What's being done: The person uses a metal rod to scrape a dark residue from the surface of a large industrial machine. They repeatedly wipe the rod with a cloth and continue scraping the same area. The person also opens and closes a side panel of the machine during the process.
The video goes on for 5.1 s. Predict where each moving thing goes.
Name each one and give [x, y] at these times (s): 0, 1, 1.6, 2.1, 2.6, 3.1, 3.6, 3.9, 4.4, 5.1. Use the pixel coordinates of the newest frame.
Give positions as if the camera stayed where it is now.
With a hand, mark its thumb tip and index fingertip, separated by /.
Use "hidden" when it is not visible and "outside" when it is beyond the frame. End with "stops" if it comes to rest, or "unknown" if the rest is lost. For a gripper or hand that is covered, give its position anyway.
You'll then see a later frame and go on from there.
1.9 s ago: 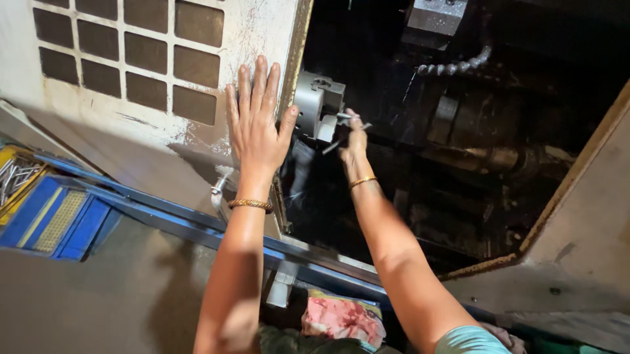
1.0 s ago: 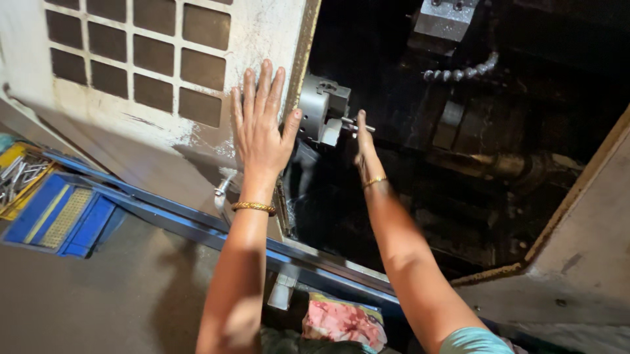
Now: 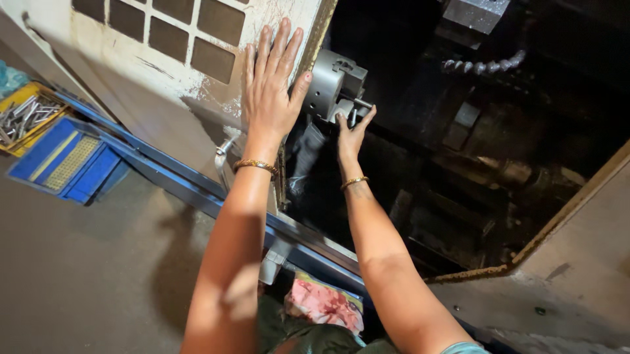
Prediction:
sliding machine door with window grid: [167, 64] [167, 64] [167, 64] [194, 52] [242, 75] [251, 91] [299, 105] [340, 122] [346, 153] [346, 153]
shiny machined metal rod: [353, 117] [355, 119] [348, 167] [523, 274] outside outside outside outside [442, 342] outside
left hand: [312, 73]/[299, 30] [307, 74]/[296, 30] [305, 81]/[288, 24] [231, 178]/[214, 146] [233, 175]/[218, 156] [279, 206]/[261, 178] [370, 264]/[362, 242] [416, 289]/[411, 272] [365, 339]/[372, 302] outside
right hand: [336, 104]/[383, 94] [340, 105]/[387, 94] [327, 160]/[350, 139] [505, 280]/[513, 263] outside outside outside outside outside/[453, 335] outside/[328, 348]

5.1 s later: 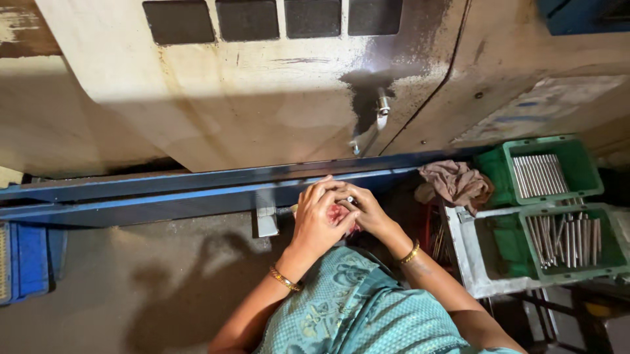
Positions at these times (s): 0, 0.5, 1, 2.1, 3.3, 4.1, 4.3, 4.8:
shiny machined metal rod: [348, 200] [337, 201] [343, 203] [479, 215] [495, 188] [482, 200] [481, 201] [502, 195]
small metal gauge: hidden hidden hidden hidden [466, 185] [474, 196] [476, 198] [469, 192]
left hand: [356, 213]/[346, 195] [347, 206]/[338, 202] [340, 198]/[339, 198] [464, 230]/[468, 222] [471, 165]/[477, 176] [482, 174]/[482, 191] [484, 177]/[488, 188] [476, 168]/[484, 176]
right hand: [338, 204]/[333, 198] [337, 208]/[330, 199] [336, 207]/[334, 200] [467, 213]/[470, 215] [503, 198]/[493, 196] [492, 205]/[486, 211] [490, 207]/[485, 213] [505, 204]/[507, 194]

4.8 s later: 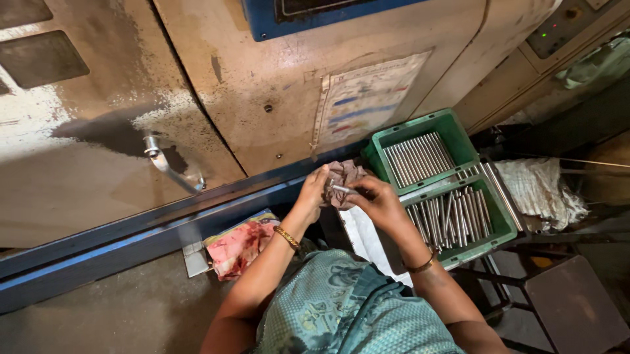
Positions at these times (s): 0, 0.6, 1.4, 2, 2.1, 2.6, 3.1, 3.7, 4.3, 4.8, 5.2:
shiny machined metal rod: [344, 189] [344, 194] [374, 194] [414, 148] [414, 150] [410, 161] hidden hidden hidden hidden hidden
pinkish-brown cloth rag: [344, 182] [344, 182] [344, 182] [344, 182] [344, 182] [346, 183] [362, 160] [296, 187] [233, 223] [218, 259] [251, 246]
small metal gauge: [327, 190] [338, 188] [355, 229] hidden hidden hidden hidden hidden [348, 247] stops
left hand: [325, 164]/[340, 169] [339, 167]/[352, 177] [373, 220]/[370, 221] [368, 205]/[371, 198] [367, 207]/[370, 198] [363, 208]/[366, 189] [345, 169]/[350, 158] [272, 227]/[283, 217] [203, 250]/[196, 219] [215, 231]/[229, 229] [221, 224]/[234, 216]
right hand: [348, 198]/[349, 187] [346, 202]/[347, 198] [378, 201]/[373, 197] [408, 147]/[412, 139] [403, 147]/[413, 143] [409, 155]/[409, 147] [411, 187]/[396, 174] [315, 182]/[299, 193] [233, 256]/[222, 238] [233, 302]/[222, 246] [199, 264]/[203, 206]

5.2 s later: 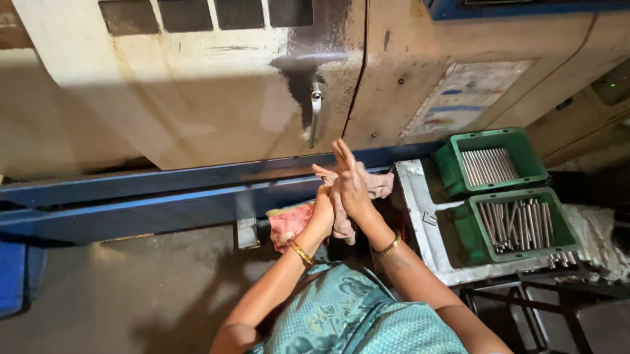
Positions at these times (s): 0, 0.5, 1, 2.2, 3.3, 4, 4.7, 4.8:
pinkish-brown cloth rag: [352, 195] [328, 166] [324, 179] [319, 224] [305, 160] [327, 162] [333, 200] [338, 205]
left hand: [335, 171]/[343, 169] [311, 168]/[343, 162] [309, 164]/[331, 157] [343, 223]/[323, 216] [307, 144]/[305, 151] [303, 163]/[315, 150] [344, 180]/[339, 179] [345, 178]/[339, 183]
right hand: [348, 175]/[342, 143] [310, 203]/[301, 168] [307, 202]/[309, 163] [316, 227]/[283, 167] [318, 208]/[301, 174] [299, 198]/[304, 158] [352, 167]/[339, 131] [367, 157]/[340, 131]

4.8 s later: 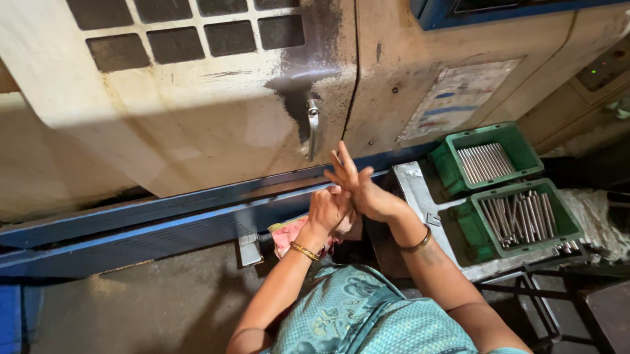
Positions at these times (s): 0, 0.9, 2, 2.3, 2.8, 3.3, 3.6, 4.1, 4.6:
dull metal rod: hidden hidden hidden hidden [525, 223] [466, 149] [455, 148] [463, 149] [503, 169]
pinkish-brown cloth rag: [345, 218] [381, 165] [456, 187] [464, 201] [467, 191] [472, 186] [460, 172] [465, 180] [459, 186]
left hand: [349, 190]/[343, 195] [359, 161]/[393, 158] [469, 165]/[471, 161] [477, 176]/[481, 188] [483, 174]/[489, 180] [480, 168]/[480, 167] [462, 148]/[461, 153] [464, 160]/[469, 152] [482, 173]/[472, 162]
right hand: [373, 172]/[340, 145] [393, 153]/[383, 158] [498, 191]/[489, 183] [518, 227]/[524, 232] [530, 214]/[529, 227] [474, 188]/[473, 183] [474, 189]/[469, 194] [475, 189]/[469, 189] [502, 174]/[503, 162]

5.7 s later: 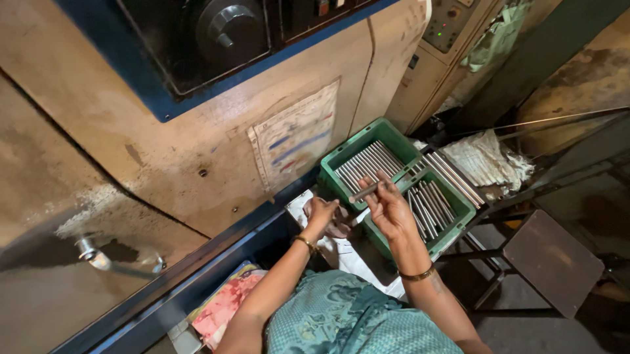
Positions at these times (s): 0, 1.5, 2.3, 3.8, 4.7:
dull metal rod: [372, 189] [229, 314] [140, 298] [65, 175] [71, 176]
left hand: [340, 192]/[335, 188] [185, 345]/[185, 334] [94, 345]/[98, 332] [62, 186]/[16, 159] [81, 210]/[36, 180]
right hand: [382, 183]/[379, 171] [226, 308]/[215, 315] [152, 258]/[134, 291] [42, 194]/[29, 155] [48, 197]/[27, 157]

